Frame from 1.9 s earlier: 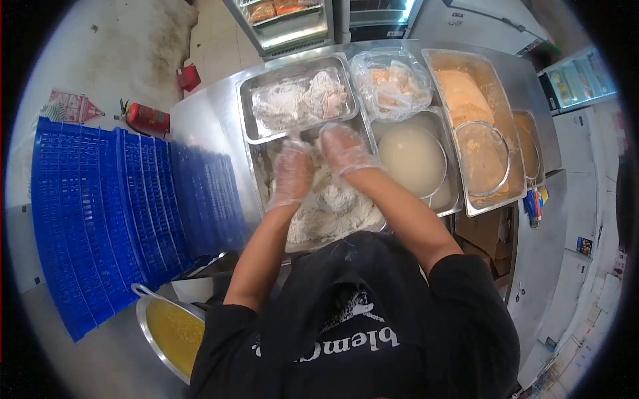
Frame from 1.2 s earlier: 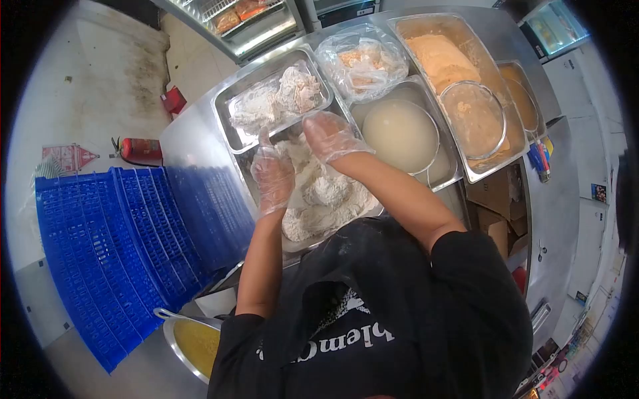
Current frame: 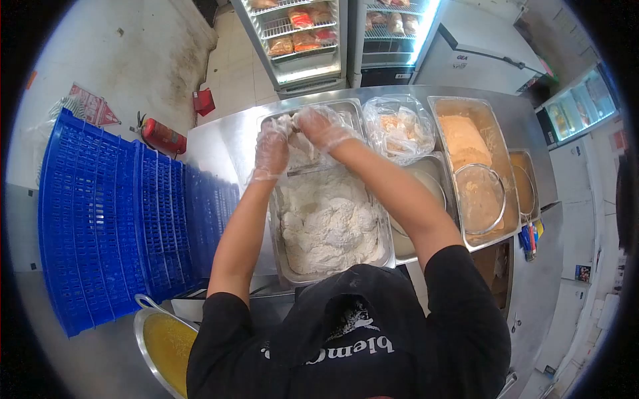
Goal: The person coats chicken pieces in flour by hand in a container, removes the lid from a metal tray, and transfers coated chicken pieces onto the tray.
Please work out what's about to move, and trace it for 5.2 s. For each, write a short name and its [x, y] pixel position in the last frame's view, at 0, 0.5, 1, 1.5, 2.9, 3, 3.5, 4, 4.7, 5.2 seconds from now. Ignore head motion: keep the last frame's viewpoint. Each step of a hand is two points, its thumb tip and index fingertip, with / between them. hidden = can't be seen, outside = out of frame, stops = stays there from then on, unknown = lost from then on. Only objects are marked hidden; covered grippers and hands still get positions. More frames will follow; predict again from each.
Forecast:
flour-coated chicken piece: [299, 123] [310, 128] stops
flour-coated chicken piece: hidden hidden hidden [308, 210] [314, 188] [313, 184] [317, 185] [316, 182] [317, 181] [320, 189]
flour-coated chicken piece: hidden [323, 194] [324, 199] [337, 184] stops
left hand: [281, 140]/[286, 126] [304, 205]/[298, 205] [309, 216]/[298, 219] [310, 207]/[299, 202] [319, 190]/[314, 188] [321, 190]/[319, 188] [318, 186]/[318, 186] [321, 187]/[322, 186] [319, 188]/[321, 186] [321, 194]/[325, 189]
right hand: [305, 124]/[301, 119] [324, 201]/[333, 195] [322, 207]/[331, 194] [336, 194]/[348, 175] [336, 191]/[338, 191] [331, 187]/[334, 189] [335, 182]/[339, 183] [341, 179]/[344, 180] [335, 180]/[337, 183] [339, 187]/[341, 188]

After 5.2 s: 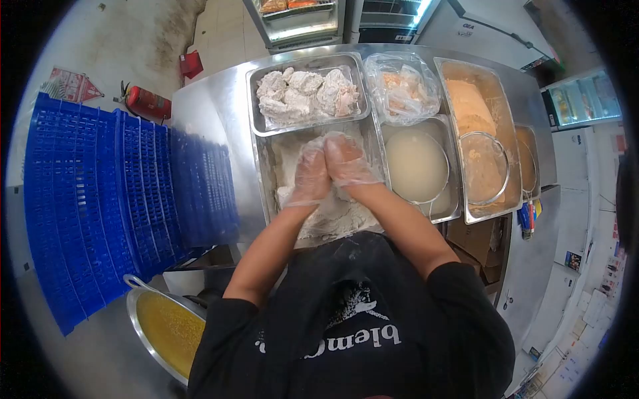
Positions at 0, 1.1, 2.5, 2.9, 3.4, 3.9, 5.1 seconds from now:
flour-coated chicken piece: [316, 148] [271, 83] stops
flour-coated chicken piece: [333, 142] [338, 64] [320, 73] stops
flour-coated chicken piece: hidden hidden [299, 198] [307, 167] [300, 165] [301, 157] [309, 143]
flour-coated chicken piece: hidden hidden [338, 168] [337, 153] [337, 161] [335, 153] [331, 144]
left hand: [317, 153]/[321, 147] [280, 89]/[278, 76] [297, 210]/[290, 199] [303, 179]/[291, 169] [299, 171]/[289, 161] [298, 161]/[289, 151] [320, 148]/[319, 136]
right hand: [337, 146]/[339, 146] [346, 48]/[346, 44] [338, 180]/[336, 155] [335, 167]/[345, 144] [345, 174]/[347, 149] [341, 160]/[345, 147] [333, 135]/[335, 139]

